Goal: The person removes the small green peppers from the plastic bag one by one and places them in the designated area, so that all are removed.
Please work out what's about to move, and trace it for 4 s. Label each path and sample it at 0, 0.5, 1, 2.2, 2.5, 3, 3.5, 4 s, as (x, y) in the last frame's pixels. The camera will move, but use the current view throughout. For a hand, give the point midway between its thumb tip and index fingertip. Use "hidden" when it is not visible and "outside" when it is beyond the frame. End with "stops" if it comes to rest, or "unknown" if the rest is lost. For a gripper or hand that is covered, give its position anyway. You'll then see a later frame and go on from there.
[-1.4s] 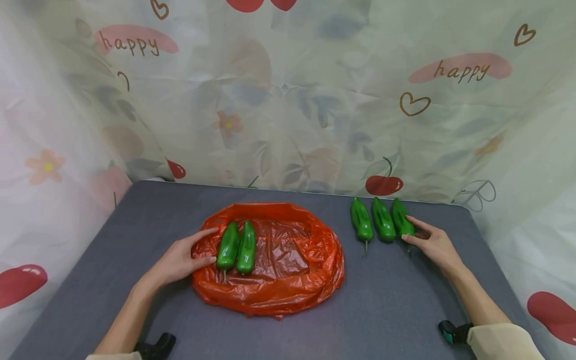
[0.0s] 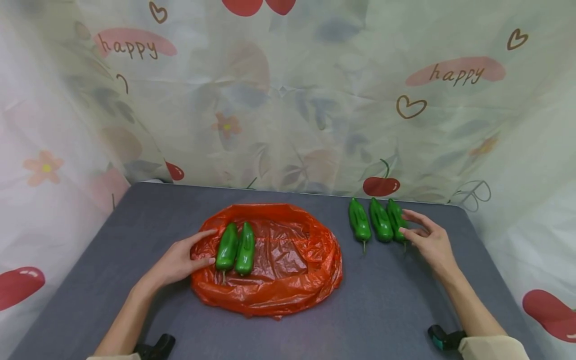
right hand: (397, 218) (381, 221) (360, 225) (302, 233) (288, 238) (268, 243) (257, 248) (247, 252)

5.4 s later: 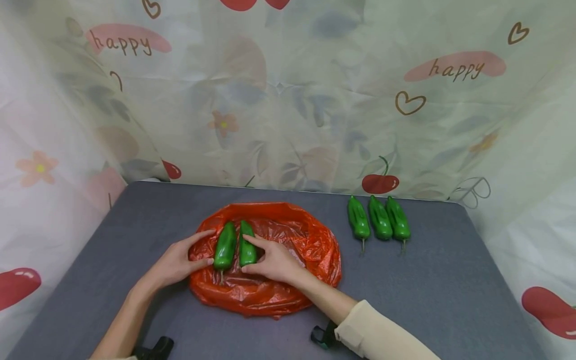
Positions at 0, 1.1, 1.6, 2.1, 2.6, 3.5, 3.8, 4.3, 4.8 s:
small green pepper: (248, 245) (270, 243) (289, 242) (305, 241) (329, 241) (371, 252) (378, 255) (382, 264) (381, 264)
right hand: (244, 249) (269, 247) (288, 246) (304, 247) (326, 245) (367, 255) (373, 258) (378, 267) (375, 267)

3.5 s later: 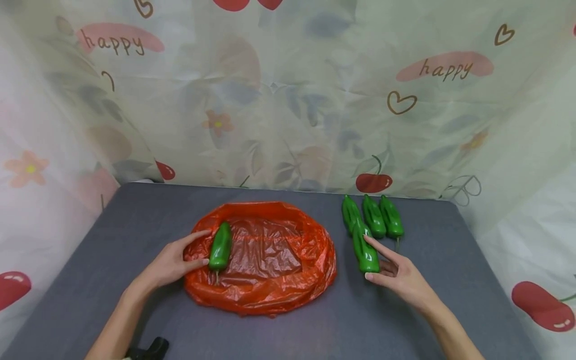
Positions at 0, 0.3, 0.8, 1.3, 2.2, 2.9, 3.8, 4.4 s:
small green pepper: (364, 249) (371, 252) (376, 261) (375, 261) (373, 261) stops
right hand: (362, 253) (367, 256) (373, 265) (370, 265) (372, 261) (359, 252) (321, 248) (283, 245)

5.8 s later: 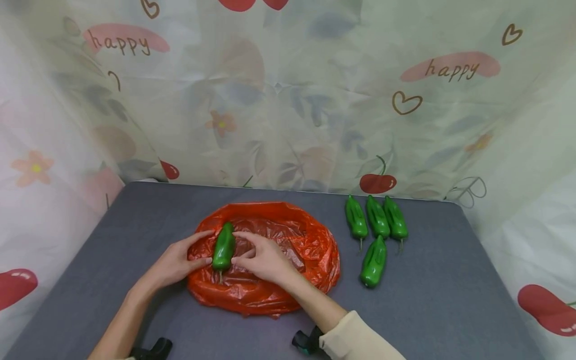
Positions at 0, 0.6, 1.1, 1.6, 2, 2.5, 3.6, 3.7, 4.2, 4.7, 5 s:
small green pepper: (223, 247) (223, 247) (223, 247) (223, 247) (226, 245) (236, 241) (280, 232) (286, 231) (316, 231) (346, 240) (363, 246)
right hand: (235, 244) (227, 245) (222, 245) (221, 245) (224, 245) (236, 239) (280, 229) (286, 228) (316, 229) (345, 238) (359, 242)

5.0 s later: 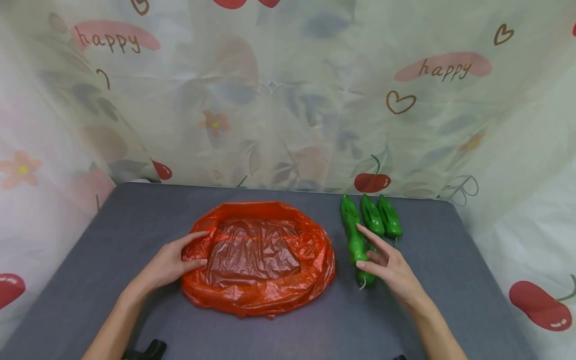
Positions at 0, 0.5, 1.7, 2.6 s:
small green pepper: (358, 245) (383, 251) (395, 261) (389, 259)
right hand: (354, 241) (379, 247) (388, 257) (386, 258)

